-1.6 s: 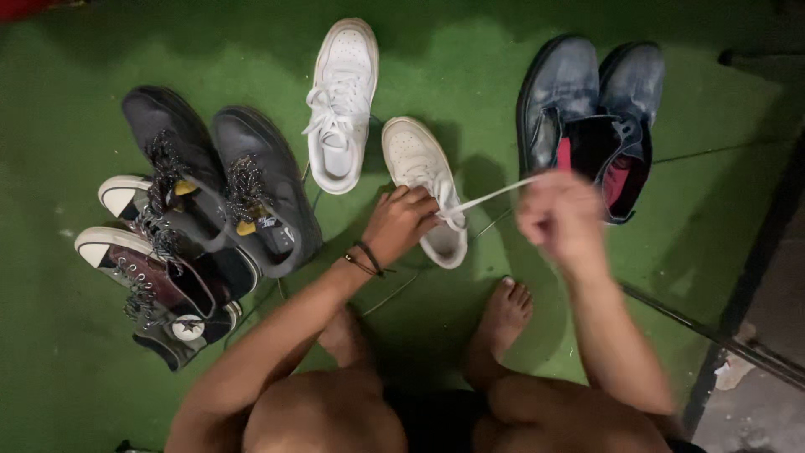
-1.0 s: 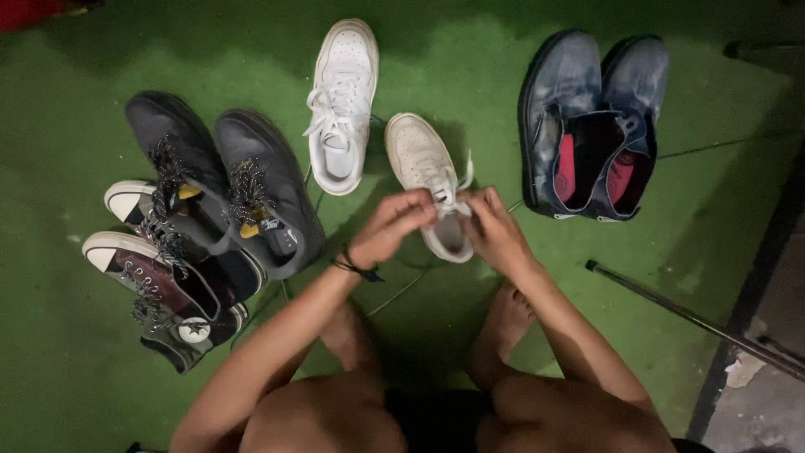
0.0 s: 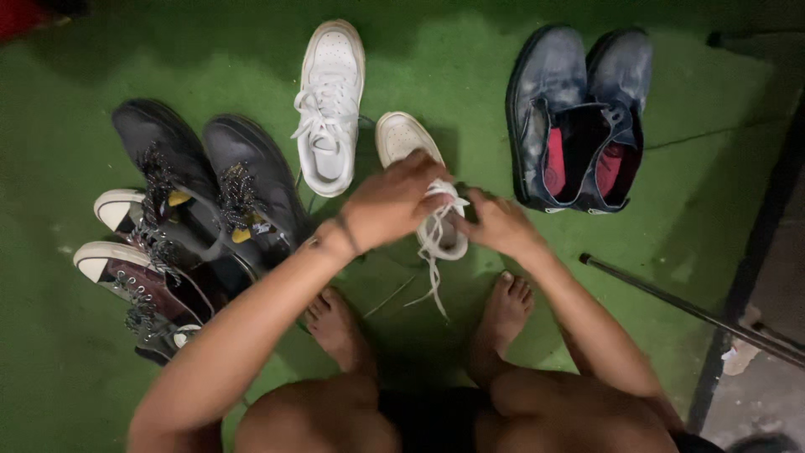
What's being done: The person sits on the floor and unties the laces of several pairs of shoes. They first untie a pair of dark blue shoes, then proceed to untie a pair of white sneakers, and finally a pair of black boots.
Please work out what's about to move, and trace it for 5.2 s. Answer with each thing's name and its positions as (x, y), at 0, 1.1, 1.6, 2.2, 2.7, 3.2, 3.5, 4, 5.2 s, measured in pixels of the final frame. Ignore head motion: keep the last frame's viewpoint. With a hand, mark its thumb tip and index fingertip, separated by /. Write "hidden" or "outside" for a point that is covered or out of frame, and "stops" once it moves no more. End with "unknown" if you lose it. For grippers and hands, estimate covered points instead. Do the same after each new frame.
white sneaker with yellowed sole: (421, 180) (410, 211) (415, 244) (470, 162) (475, 150) (462, 175) (462, 182) (474, 174) (521, 165)
white shoelace: (439, 214) (434, 248) (462, 178) (488, 186) (487, 202) (478, 201) (476, 224) (480, 230) (547, 197)
left hand: (453, 211)/(451, 193) (446, 247)/(454, 263) (500, 141)/(511, 160) (487, 248)/(480, 221) (477, 236)/(468, 246) (456, 237)/(453, 227) (469, 241)/(472, 247) (458, 261)/(445, 278) (517, 242)/(514, 202)
right hand: (453, 228)/(462, 204) (467, 258)/(461, 224) (451, 262)/(442, 247) (504, 242)/(509, 204) (511, 231)/(521, 185) (506, 241)/(510, 192) (509, 242)/(513, 186) (521, 237)/(520, 201) (551, 231)/(562, 196)

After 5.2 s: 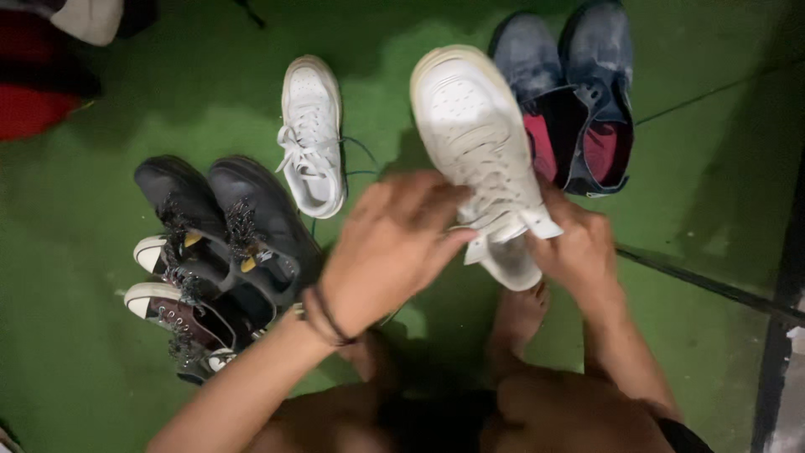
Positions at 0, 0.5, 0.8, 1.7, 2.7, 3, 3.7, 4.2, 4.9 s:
white sneaker with yellowed sole: (482, 164) (432, 193) (425, 195) (430, 216) (448, 274) (430, 261) (444, 197) (457, 171) (449, 176)
white shoelace: (491, 195) (448, 226) (440, 227) (442, 240) (451, 240) (514, 226) (468, 194) (450, 208) (470, 188)
left hand: (467, 244)/(459, 205) (459, 247)/(449, 238) (457, 248)/(428, 243) (419, 268)/(438, 256) (523, 170)/(559, 177) (539, 188)/(562, 135) (444, 222)/(442, 225) (435, 236)/(427, 223) (440, 208)/(436, 207)
right hand: (532, 223)/(537, 186) (480, 248)/(475, 205) (471, 250)/(468, 203) (488, 263)/(475, 225) (474, 275)/(479, 266) (471, 266)/(475, 268) (485, 244)/(484, 203) (511, 236)/(509, 205) (498, 236)/(504, 201)

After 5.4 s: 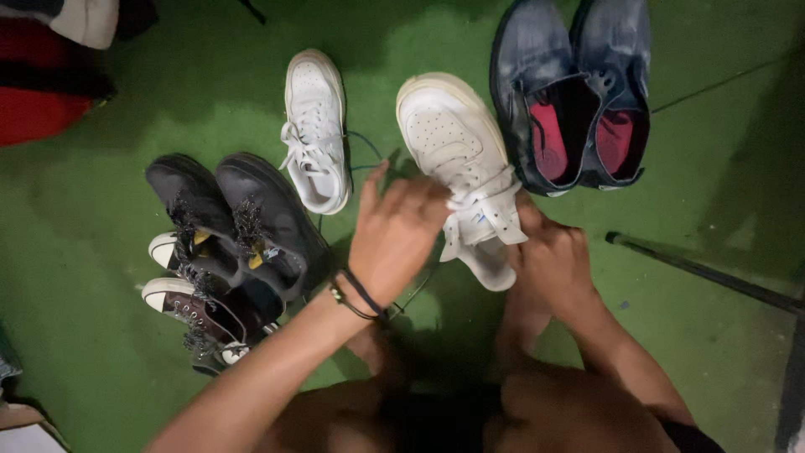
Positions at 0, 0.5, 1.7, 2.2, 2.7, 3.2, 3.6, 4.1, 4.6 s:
white sneaker with yellowed sole: (463, 177) (469, 184) (486, 167) (490, 172) (440, 209) (435, 213) (434, 215) (430, 218) (430, 230)
white shoelace: (475, 191) (463, 210) (397, 225) (428, 217) (353, 173) (417, 204) (430, 206) (423, 205) (429, 217)
left hand: (452, 212)/(443, 201) (458, 222)/(453, 246) (358, 274)/(344, 278) (372, 266)/(360, 247) (431, 205)/(438, 209) (424, 220)/(423, 205) (424, 221)/(438, 216) (421, 211)/(424, 216) (421, 227)/(424, 216)
right hand: (513, 237)/(515, 199) (523, 236)/(514, 205) (534, 216)/(539, 190) (524, 218)/(539, 223) (487, 253)/(506, 257) (483, 249)/(478, 221) (471, 254)/(485, 256) (469, 258)/(482, 264) (466, 262)/(480, 267)

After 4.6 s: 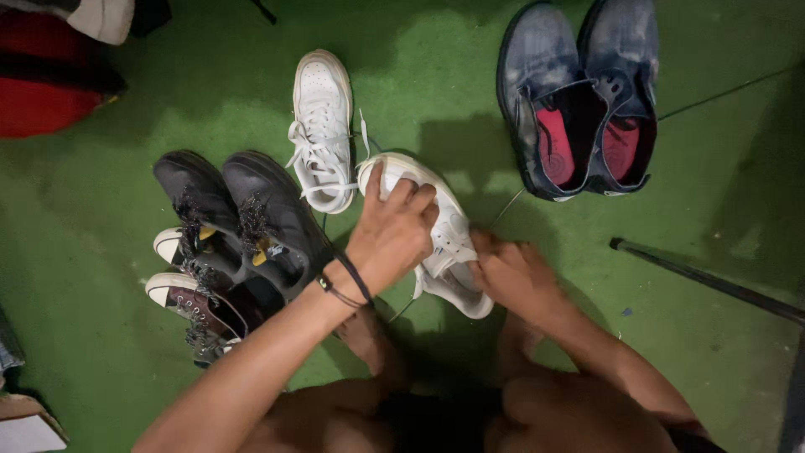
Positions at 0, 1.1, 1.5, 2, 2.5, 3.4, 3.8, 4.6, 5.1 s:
white sneaker with yellowed sole: (435, 233) (436, 223) (443, 232) (455, 233) (454, 231) (446, 230) (446, 206) (449, 206) (445, 212)
white shoelace: (434, 220) (431, 234) (443, 239) (475, 261) (443, 239) (511, 170) (488, 177) (464, 186) (466, 192)
left hand: (426, 230)/(429, 218) (440, 250)/(423, 241) (467, 256)/(446, 263) (481, 285)/(492, 283) (429, 279)/(470, 258) (477, 172)/(471, 172) (418, 220)/(416, 220) (431, 209)/(418, 208) (416, 217)/(414, 202)
right hand: (470, 265)/(484, 271) (493, 262)/(477, 234) (503, 264)/(491, 246) (515, 261)/(503, 246) (516, 260)/(516, 263) (489, 253)/(489, 249) (486, 260)/(496, 258) (498, 249)/(504, 234) (493, 262)/(498, 250)

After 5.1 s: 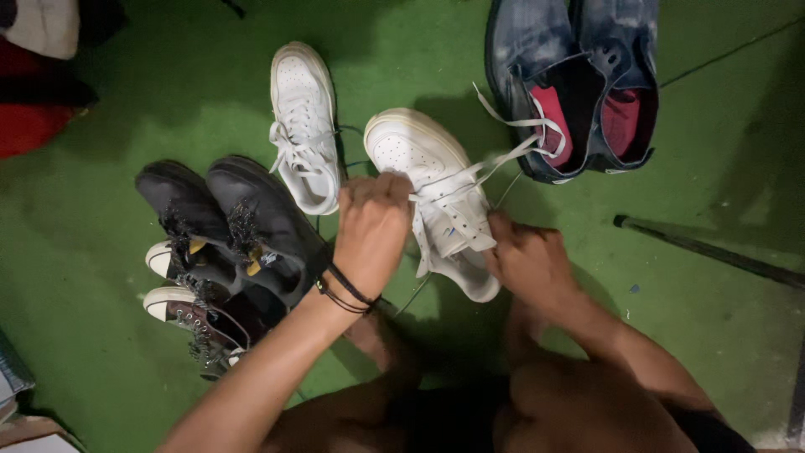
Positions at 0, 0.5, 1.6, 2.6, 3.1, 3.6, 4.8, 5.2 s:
white sneaker with yellowed sole: (439, 201) (443, 197) (458, 200) (467, 212) (512, 182) (452, 211) (433, 213) (443, 211)
white shoelace: (459, 180) (465, 180) (435, 218) (441, 194) (364, 186) (352, 129) (357, 122) (348, 139)
left hand: (409, 211)/(405, 195) (426, 219)/(424, 201) (380, 257)/(391, 275) (444, 234)/(433, 224) (125, 187)/(127, 186) (440, 203)/(422, 189) (410, 191)/(400, 168) (417, 179)/(423, 188)
right hand: (493, 250)/(498, 236) (504, 243)/(502, 231) (524, 233)/(516, 214) (513, 239)/(543, 251) (566, 221)/(574, 225) (510, 244)/(510, 225) (477, 253)/(495, 259) (499, 262)/(504, 259)

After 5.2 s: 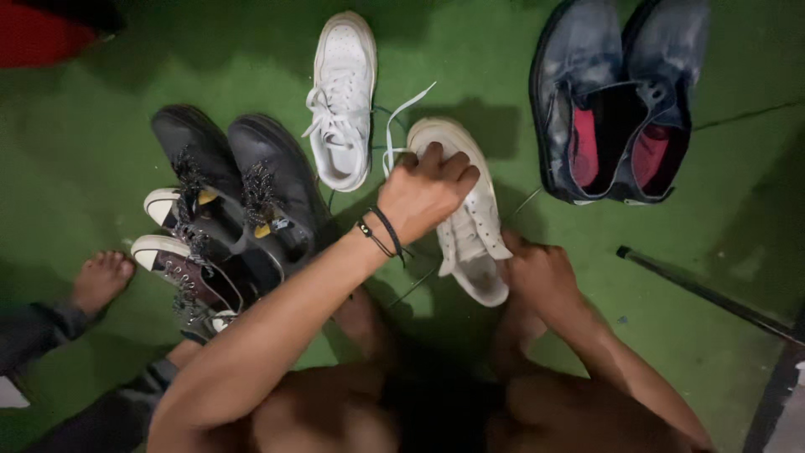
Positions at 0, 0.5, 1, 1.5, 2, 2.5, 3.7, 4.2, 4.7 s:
white sneaker with yellowed sole: (462, 211) (478, 226) (478, 229) (476, 240) (474, 253) (467, 303) (516, 257) (547, 284) (507, 229)
white shoelace: (396, 120) (437, 217) (441, 210) (404, 181) (393, 161) (364, 189) (407, 187) (347, 334) (383, 181)
left hand: (456, 171)/(459, 182) (448, 241)/(438, 231) (452, 233)/(469, 232) (361, 144)/(369, 176) (456, 231)/(456, 230) (298, 18)/(281, 9) (342, 252)/(339, 239) (354, 297)/(348, 292) (345, 309)/(321, 235)
right hand: (508, 271)/(513, 269) (543, 274)/(534, 251) (547, 269)/(533, 252) (549, 277)/(530, 264) (535, 291)/(517, 256) (519, 310)/(511, 311) (570, 303)/(588, 314) (603, 318)/(613, 336) (580, 267)/(606, 281)

